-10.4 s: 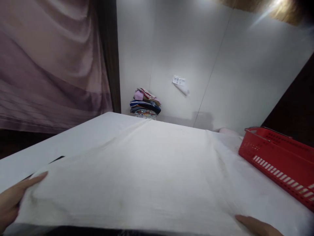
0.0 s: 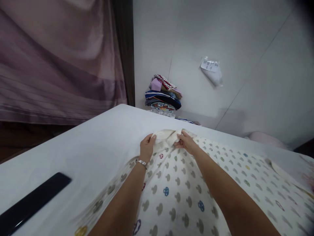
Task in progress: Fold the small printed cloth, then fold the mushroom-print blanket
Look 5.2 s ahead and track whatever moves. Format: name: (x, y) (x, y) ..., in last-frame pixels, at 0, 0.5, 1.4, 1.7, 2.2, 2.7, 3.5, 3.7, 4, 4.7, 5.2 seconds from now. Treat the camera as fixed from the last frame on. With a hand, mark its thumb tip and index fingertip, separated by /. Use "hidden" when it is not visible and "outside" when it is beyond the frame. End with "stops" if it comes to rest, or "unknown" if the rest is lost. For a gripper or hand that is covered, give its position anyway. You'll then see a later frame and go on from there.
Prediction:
cream mushroom-print blanket: (196, 185) (199, 188) (199, 190) (196, 187) (199, 186) (201, 189) (199, 187) (199, 187) (200, 188) (199, 189) (201, 191)
left hand: (155, 136)/(156, 135) (157, 135)/(157, 134) (158, 135)/(159, 134) (156, 135)/(158, 135) (159, 135)/(160, 135) (167, 139)/(170, 137) (168, 139)/(170, 136) (169, 141)/(169, 136) (168, 142)/(169, 136) (163, 136)/(165, 133) (159, 133)/(160, 131)

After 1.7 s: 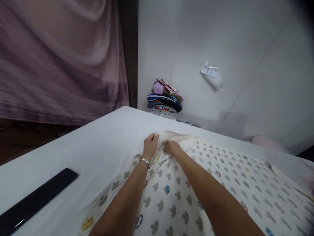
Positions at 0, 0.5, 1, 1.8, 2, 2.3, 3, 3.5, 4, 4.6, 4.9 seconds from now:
cream mushroom-print blanket: (196, 187) (199, 187) (201, 190) (200, 189) (200, 188) (200, 189) (200, 189) (203, 190) (201, 188) stops
left hand: (158, 134)/(160, 135) (161, 135)/(162, 135) (168, 139)/(171, 137) (169, 138)/(171, 136) (170, 141)/(171, 136) (169, 141)/(171, 136) (165, 135)/(167, 134) (161, 133)/(162, 131) (159, 133)/(159, 132) (157, 133)/(157, 131) (156, 132)/(156, 131)
right hand: (165, 149)/(165, 148) (173, 151)/(172, 151) (173, 142)/(169, 140) (171, 138)/(173, 137) (171, 137)/(172, 136) (170, 138)/(173, 137) (169, 133)/(167, 130) (177, 136)/(175, 128) (191, 139)/(188, 135) (190, 139)/(187, 135) (193, 131)/(190, 132)

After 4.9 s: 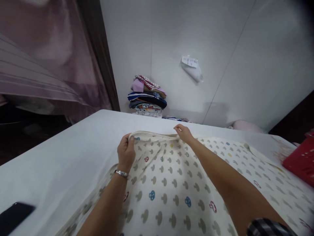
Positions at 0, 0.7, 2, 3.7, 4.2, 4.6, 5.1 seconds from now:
cream mushroom-print blanket: (187, 185) (187, 185) outside (211, 220) (196, 210) stops
left hand: (133, 137)/(134, 136) (136, 138)/(137, 135) (124, 216)/(132, 206) unknown
right hand: (176, 128)/(174, 130) (169, 139)/(167, 141) (213, 215)/(206, 215) (218, 230)/(211, 214) (246, 172)/(237, 168) (238, 175)/(233, 174) (248, 178)/(239, 175)

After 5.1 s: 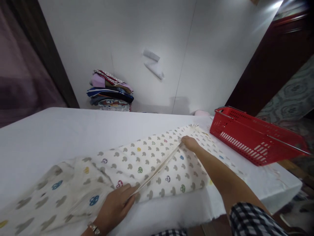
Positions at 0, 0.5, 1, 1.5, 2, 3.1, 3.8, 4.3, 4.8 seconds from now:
cream mushroom-print blanket: (145, 168) (145, 169) (142, 167) (146, 170) (149, 169) (149, 167) (144, 167) (149, 167) (156, 160)
left hand: (135, 195)/(139, 190) (134, 195)/(137, 192) (131, 184)/(134, 181) (132, 188)/(136, 186) (137, 199)/(138, 197) (135, 198)/(137, 197) (129, 182)/(131, 180) unknown

